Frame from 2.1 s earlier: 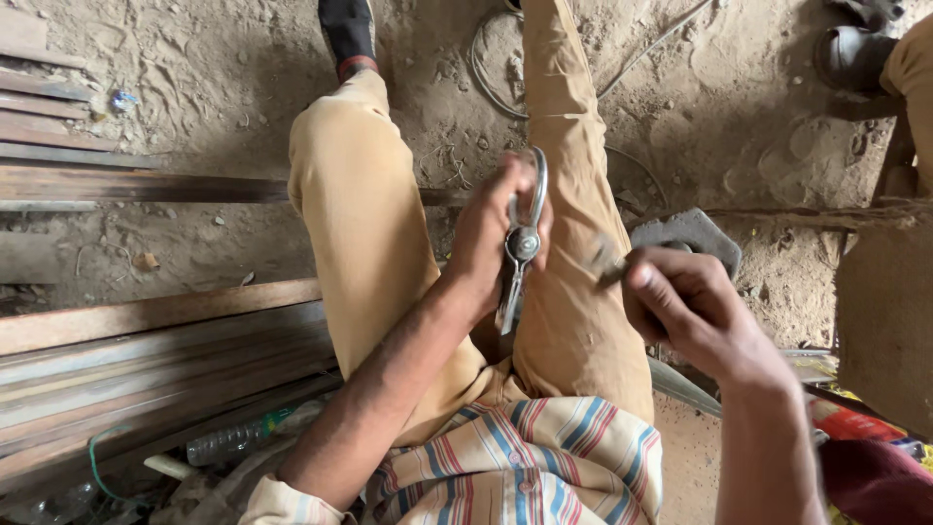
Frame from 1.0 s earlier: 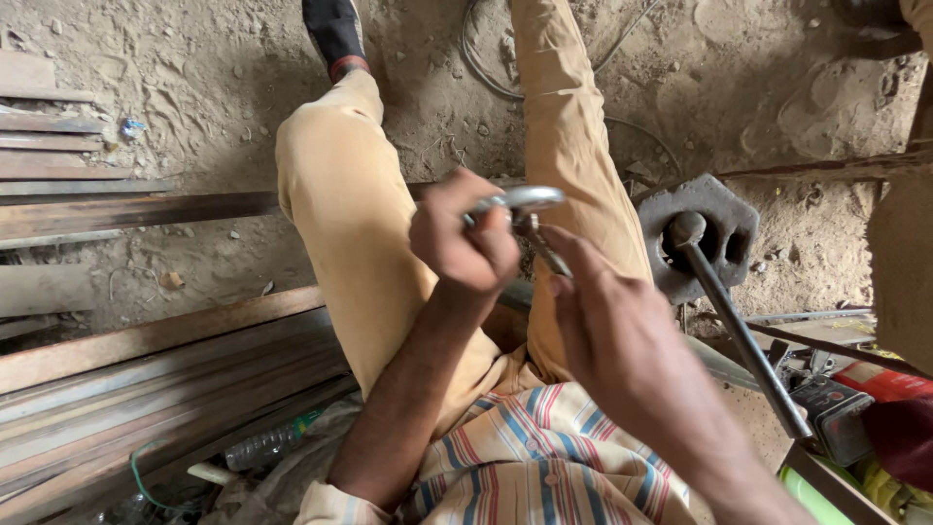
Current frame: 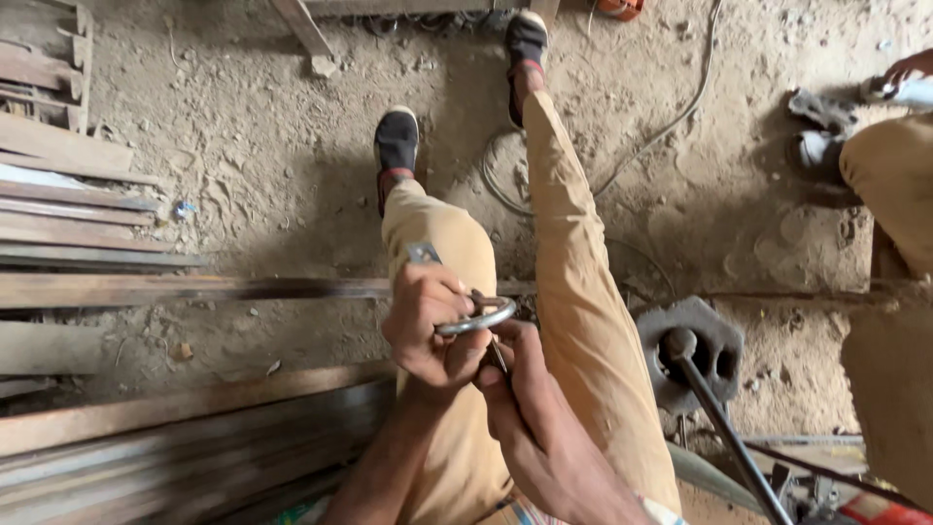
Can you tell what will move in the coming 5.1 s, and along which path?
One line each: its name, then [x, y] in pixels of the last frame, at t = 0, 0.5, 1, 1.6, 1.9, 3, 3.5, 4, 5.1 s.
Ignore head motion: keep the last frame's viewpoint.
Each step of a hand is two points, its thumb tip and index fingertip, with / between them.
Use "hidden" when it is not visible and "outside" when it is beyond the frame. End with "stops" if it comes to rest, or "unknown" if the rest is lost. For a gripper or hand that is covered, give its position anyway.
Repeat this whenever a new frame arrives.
silver metal hook clamp: [475, 314] [441, 316] [460, 311] [463, 291] [441, 255] [475, 270] [501, 265] [514, 271] [517, 295]
small open-ended wrench: [500, 357] [465, 351] [479, 340] [472, 318] [454, 282] [529, 308] [519, 308] [535, 301] [549, 315]
left hand: [484, 323]/[457, 315] [433, 334]/[424, 307] [460, 320]/[443, 314] [458, 285]/[441, 308] [423, 244]/[423, 285] [414, 226]/[456, 256] [435, 219]/[477, 254] [454, 213]/[479, 259] [469, 223]/[490, 277]
right hand: [495, 378]/[494, 331] [475, 391]/[479, 339] [471, 392]/[496, 327] [480, 388]/[493, 317] [454, 359]/[475, 292] [522, 334]/[535, 325] [523, 323]/[533, 296] [549, 321]/[548, 294] [554, 332]/[558, 312]

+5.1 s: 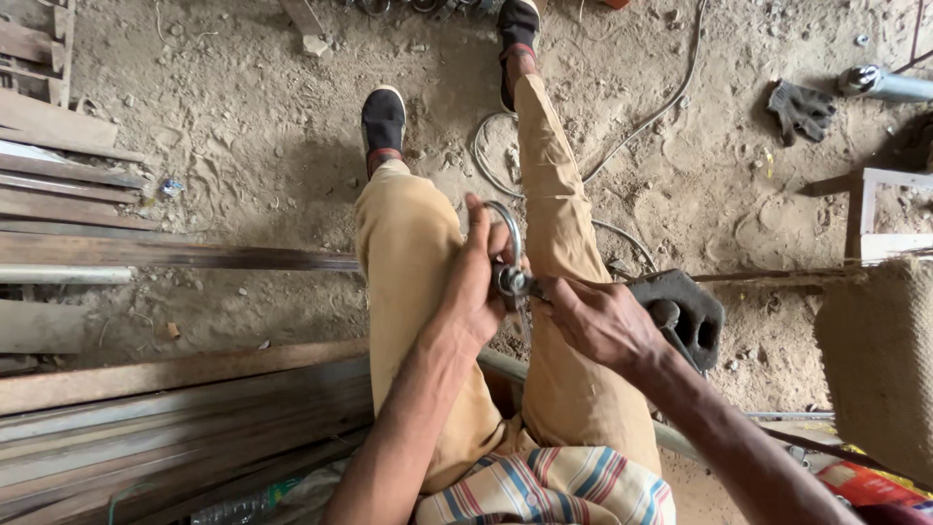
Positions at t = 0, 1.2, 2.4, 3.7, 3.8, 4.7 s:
silver metal hook clamp: [512, 271] [505, 276] [514, 315] [527, 301] [526, 299] [535, 305]
small open-ended wrench: [542, 292] [548, 323] [628, 289] [645, 267] [651, 280] [589, 278]
left hand: [465, 201]/[486, 254] [441, 214]/[487, 258] [456, 226]/[494, 291] [471, 220]/[509, 280] [471, 220]/[508, 280] [488, 225]/[515, 286]
right hand: [547, 308]/[552, 288] [532, 318]/[541, 300] [570, 290]/[572, 289] [619, 280]/[605, 295] [623, 276]/[613, 287] [583, 284]/[588, 284]

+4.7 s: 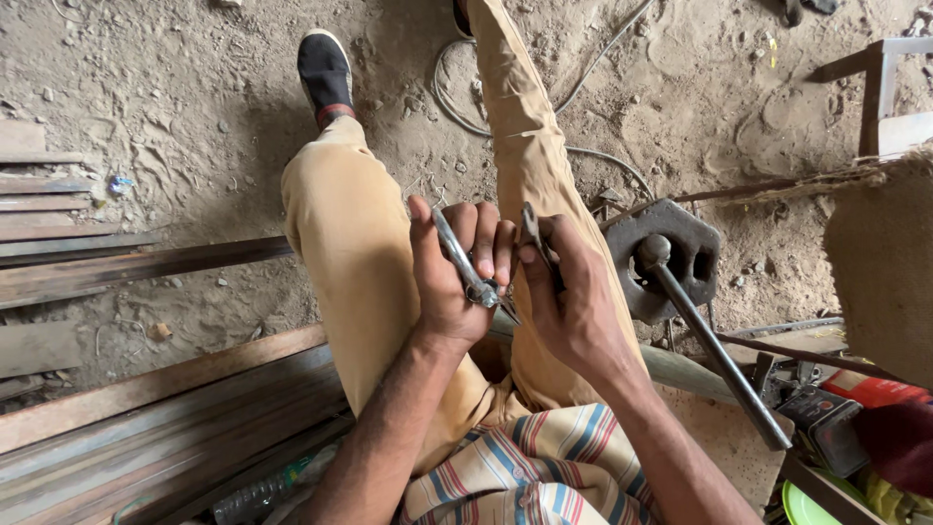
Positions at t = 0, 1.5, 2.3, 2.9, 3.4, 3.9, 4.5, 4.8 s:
silver metal hook clamp: [477, 283] [430, 236] [439, 248] [490, 270] [435, 238] [451, 229] [458, 238] [481, 267]
small open-ended wrench: [536, 242] [477, 256] [502, 279] [544, 279] [523, 250] [478, 260] [514, 297] [521, 296]
left hand: [407, 201]/[454, 263] [367, 176]/[403, 222] [390, 165]/[420, 220] [486, 185]/[498, 231] [350, 184]/[402, 226] [343, 195]/[402, 230] [397, 163]/[440, 207] [456, 168]/[473, 225]
right hand: [531, 250]/[537, 249] [511, 294]/[489, 255] [514, 305]/[470, 272] [571, 267]/[513, 277] [562, 298]/[531, 250] [505, 344]/[488, 264] [529, 330]/[494, 275] [556, 321]/[507, 286]

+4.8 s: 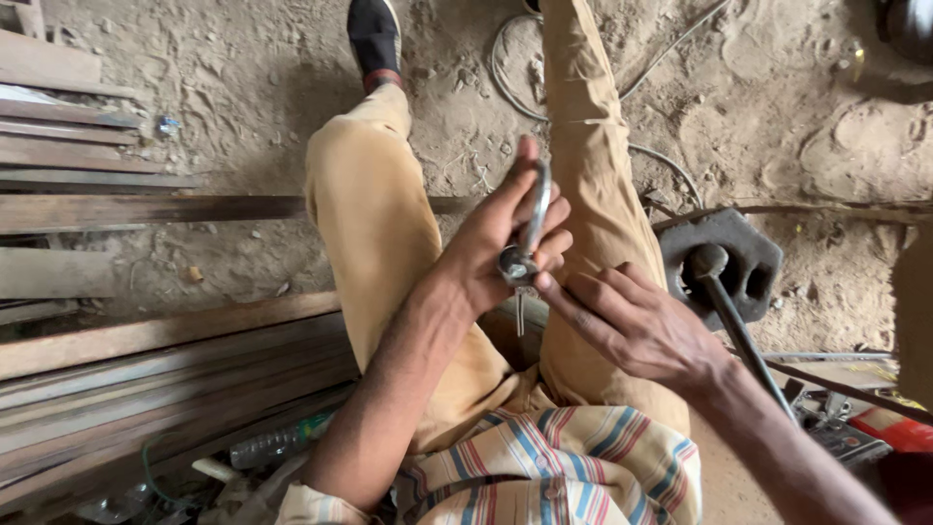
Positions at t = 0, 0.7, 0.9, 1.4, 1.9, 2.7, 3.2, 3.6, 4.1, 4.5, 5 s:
silver metal hook clamp: [523, 252] [506, 197] [507, 212] [508, 201] [510, 225] [526, 220] [572, 188] [497, 194] [475, 201] stops
small open-ended wrench: [557, 287] [533, 275] [543, 284] [526, 237] [540, 279] [562, 269] [617, 227] [635, 244] [511, 276] [505, 262] [503, 266]
left hand: [512, 144]/[521, 207] [449, 179]/[480, 206] [488, 207]/[491, 221] [415, 145]/[465, 198] [460, 134]/[479, 198] [455, 151]/[499, 204] [549, 187]/[550, 169] [450, 162]/[481, 150] [416, 181]/[445, 171] [393, 179]/[441, 198] [400, 155]/[444, 197]
right hand: [589, 318]/[546, 275] [549, 324]/[549, 247] [553, 332]/[548, 255] [528, 326]/[534, 238] [533, 330]/[531, 263] [578, 286]/[567, 255] [627, 251]/[618, 222] [654, 272]/[644, 229] [520, 300]/[521, 242] [511, 290]/[509, 243] [518, 303]/[505, 243]

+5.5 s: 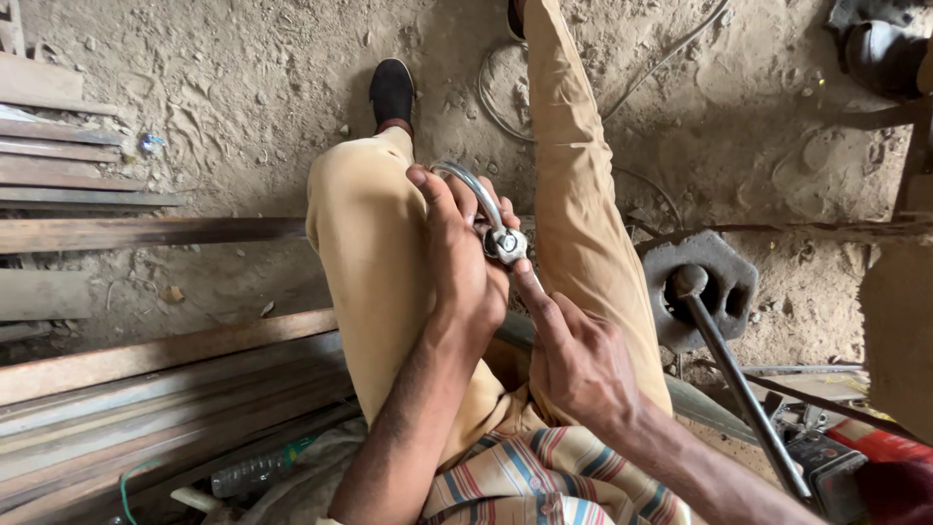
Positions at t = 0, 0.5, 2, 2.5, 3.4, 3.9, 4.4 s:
silver metal hook clamp: [497, 229] [506, 243] [478, 265] [487, 245] [504, 267] [523, 284] [498, 293]
small open-ended wrench: [520, 265] [549, 286] [491, 343] [533, 291] [532, 287] [574, 305] [591, 287]
left hand: [410, 174]/[464, 216] [455, 178]/[498, 203] [431, 164]/[469, 236] [420, 173]/[457, 225] [468, 173]/[499, 234] [506, 200]/[519, 260] [496, 212]/[506, 267]
right hand: [551, 332]/[529, 265] [569, 324]/[533, 266] [543, 340]/[506, 325] [557, 314]/[549, 279] [577, 322]/[541, 276] [616, 324]/[564, 290] [622, 311]/[565, 294]

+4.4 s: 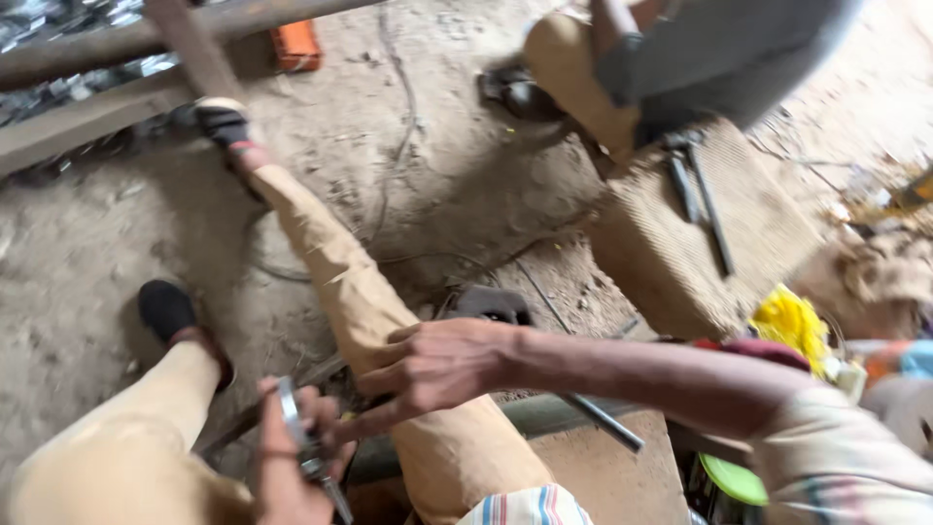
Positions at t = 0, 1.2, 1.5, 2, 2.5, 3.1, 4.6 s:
silver metal hook clamp: [306, 452] [290, 400] [315, 384] [338, 398] [280, 410] [299, 405] [296, 412]
small open-ended wrench: [357, 408] [381, 416] [395, 400] [398, 416] [377, 418] [381, 421] [345, 409]
left hand: [262, 384]/[302, 424] [249, 405]/[262, 396] [274, 383]/[293, 379] [320, 409]/[318, 401] [237, 428]/[263, 417] [269, 416]/[280, 403] [243, 392]/[298, 401]
right hand: [399, 406]/[331, 434] [411, 437]/[376, 392] [426, 419]/[393, 385] [423, 431]/[393, 400] [417, 442]/[375, 406] [417, 439]/[377, 395] [373, 413]/[338, 417]

